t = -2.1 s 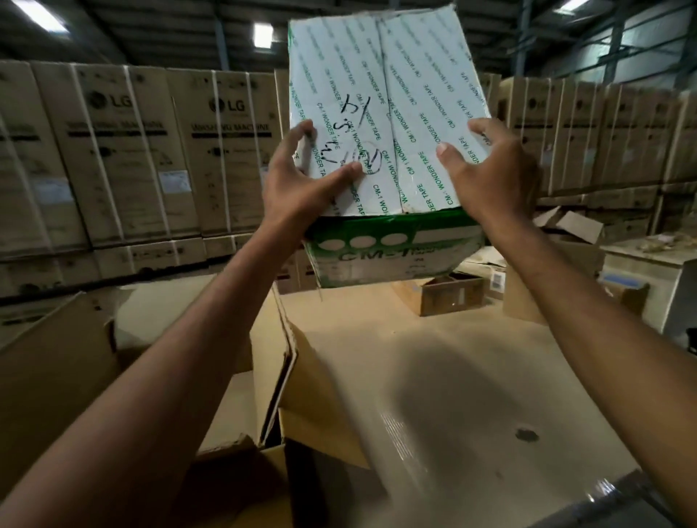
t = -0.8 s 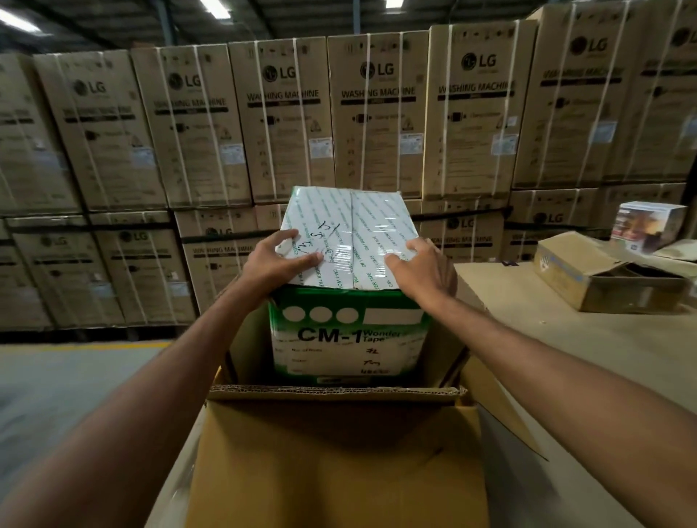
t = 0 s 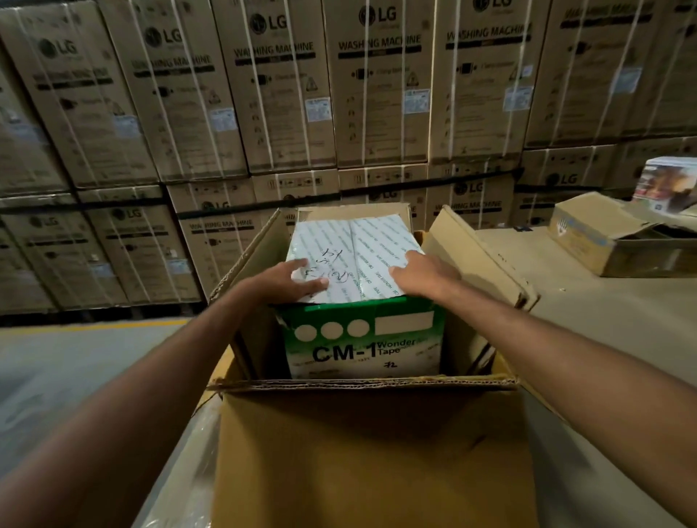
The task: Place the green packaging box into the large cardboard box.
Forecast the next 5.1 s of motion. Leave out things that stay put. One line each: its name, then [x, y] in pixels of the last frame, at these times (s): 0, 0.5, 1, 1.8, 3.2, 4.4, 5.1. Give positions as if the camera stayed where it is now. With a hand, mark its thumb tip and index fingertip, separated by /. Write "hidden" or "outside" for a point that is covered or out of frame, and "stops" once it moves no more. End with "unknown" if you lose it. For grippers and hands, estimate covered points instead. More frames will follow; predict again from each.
green and white tape carton: [357, 299] [345, 301] [337, 297] [322, 296] [347, 298] [356, 296] [338, 295]
left hand: [325, 281]/[305, 261] [318, 273]/[308, 258] [305, 240]/[292, 258] [248, 199]/[255, 203] [409, 256]/[416, 239] [346, 267]/[334, 286] [321, 293]/[321, 307]
right hand: [393, 266]/[407, 262] [385, 272]/[380, 270] [361, 249]/[355, 249] [271, 225]/[263, 224] [402, 214]/[397, 200] [370, 276]/[383, 288] [391, 313]/[381, 322]

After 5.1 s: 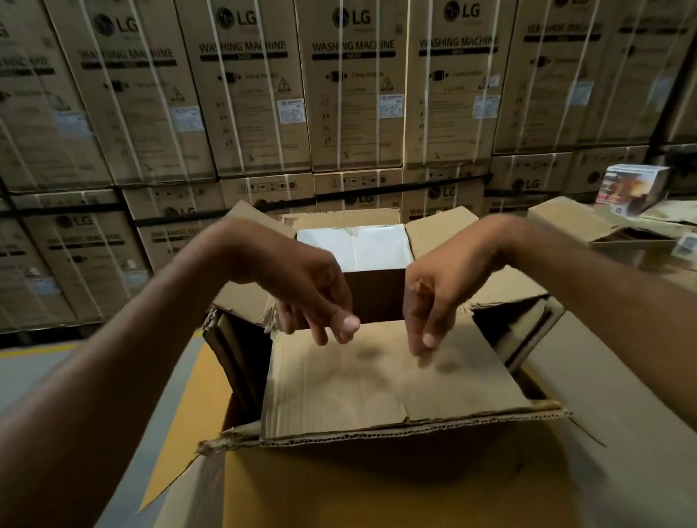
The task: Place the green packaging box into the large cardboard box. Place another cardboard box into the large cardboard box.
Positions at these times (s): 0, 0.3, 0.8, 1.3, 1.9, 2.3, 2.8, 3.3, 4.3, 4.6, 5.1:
green and white tape carton: [376, 321] [370, 322] [361, 327] [356, 302] [356, 314] [356, 306] [364, 317] stops
left hand: [356, 320]/[350, 333] [347, 313]/[342, 324] [330, 313]/[325, 301] [326, 238]/[327, 203] [313, 228]/[311, 219] [321, 245]/[309, 219] [354, 267]/[341, 227] [501, 302]/[465, 248] outside outside outside
right hand: [429, 337]/[415, 346] [401, 317]/[392, 321] [378, 300]/[358, 276] [380, 230]/[363, 198] [372, 240]/[366, 214] [377, 246]/[368, 214] [386, 266]/[385, 247] [493, 299]/[490, 277] outside outside outside

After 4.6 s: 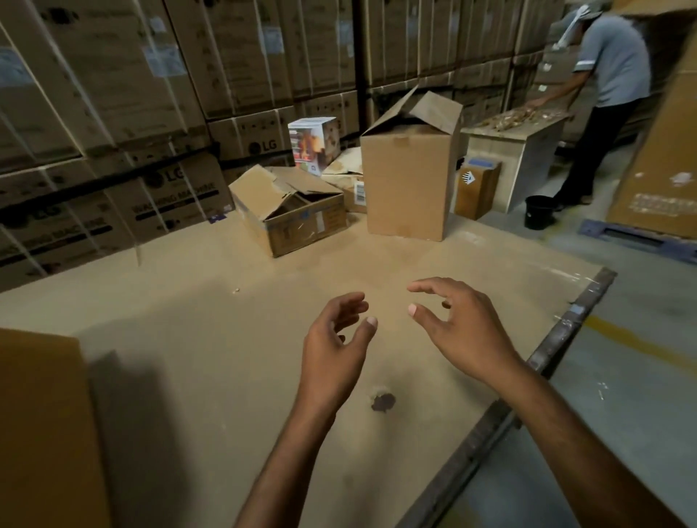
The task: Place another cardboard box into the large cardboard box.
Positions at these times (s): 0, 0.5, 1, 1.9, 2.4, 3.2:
plain brown cardboard box: [411, 174] [411, 174] [401, 183] [403, 181] [415, 172] [372, 222]
left hand: [372, 319]/[366, 297] [434, 170]/[425, 162] [408, 129]/[388, 120] [413, 125]/[368, 132] [430, 164]/[388, 167] [494, 233]/[402, 200]
right hand: [412, 305]/[408, 285] [452, 172]/[455, 154] [432, 150]/[436, 136] [440, 132]/[455, 121] [474, 169]/[497, 164] [543, 221]/[565, 174]

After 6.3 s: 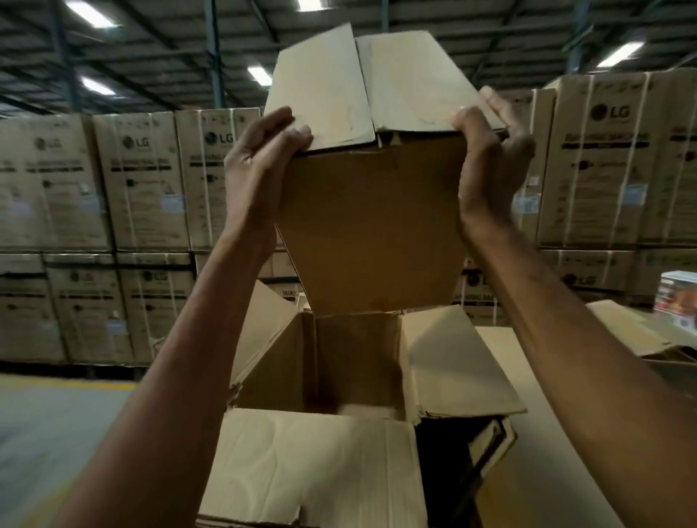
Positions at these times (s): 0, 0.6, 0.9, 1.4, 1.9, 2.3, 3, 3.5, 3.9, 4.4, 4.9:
plain brown cardboard box: hidden [261, 257] [248, 301] [295, 343] [306, 360] [285, 372] [278, 372] [310, 355] [327, 360] [322, 366] [301, 382]

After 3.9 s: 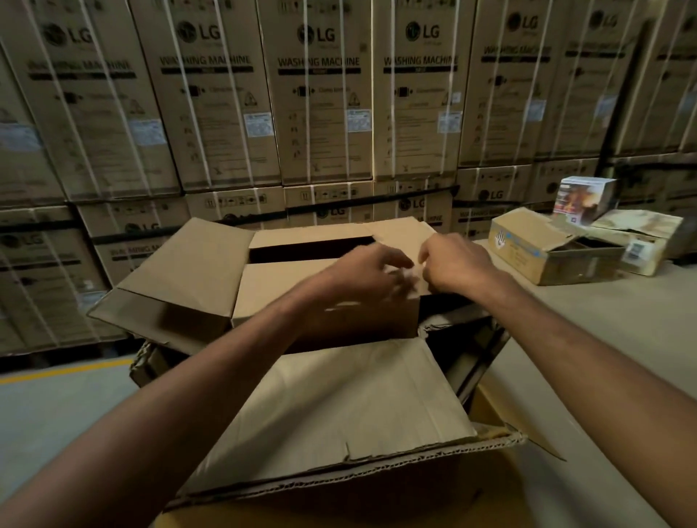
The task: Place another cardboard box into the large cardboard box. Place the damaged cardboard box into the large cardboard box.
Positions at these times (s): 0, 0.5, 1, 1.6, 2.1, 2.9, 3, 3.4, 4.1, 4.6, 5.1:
plain brown cardboard box: [327, 292] [329, 298] [318, 318] [315, 308] [321, 306] [320, 324] [317, 321] [312, 291] stops
left hand: [405, 271]/[412, 263] [303, 228]/[301, 235] [304, 343]/[305, 338] [294, 304]/[296, 276] [296, 240]/[289, 207] [282, 239]/[283, 224] [278, 243]/[281, 223] [293, 255]/[296, 238] [464, 288]/[449, 262] outside/[677, 369] outside
right hand: [427, 269]/[421, 260] [349, 225]/[363, 244] [372, 326]/[362, 331] [333, 299]/[321, 256] [335, 243]/[325, 205] [337, 246]/[332, 223] [342, 250]/[336, 221] [343, 268]/[338, 239] [496, 306]/[488, 286] outside outside

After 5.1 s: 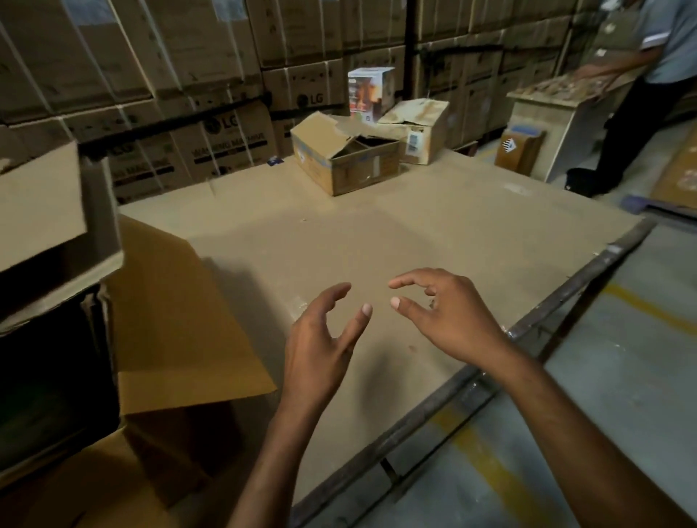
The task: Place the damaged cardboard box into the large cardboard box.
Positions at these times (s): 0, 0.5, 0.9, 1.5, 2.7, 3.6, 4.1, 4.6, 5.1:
plain brown cardboard box: [38, 207] [38, 207] [38, 207] [38, 207] [38, 207] outside outside outside outside
left hand: [370, 304]/[353, 281] [426, 241]/[412, 228] [394, 236]/[378, 225] [324, 279]/[306, 266] outside outside outside outside outside
right hand: [396, 296]/[391, 282] [445, 240]/[437, 235] [411, 234]/[403, 229] [349, 266]/[339, 261] outside outside outside outside outside

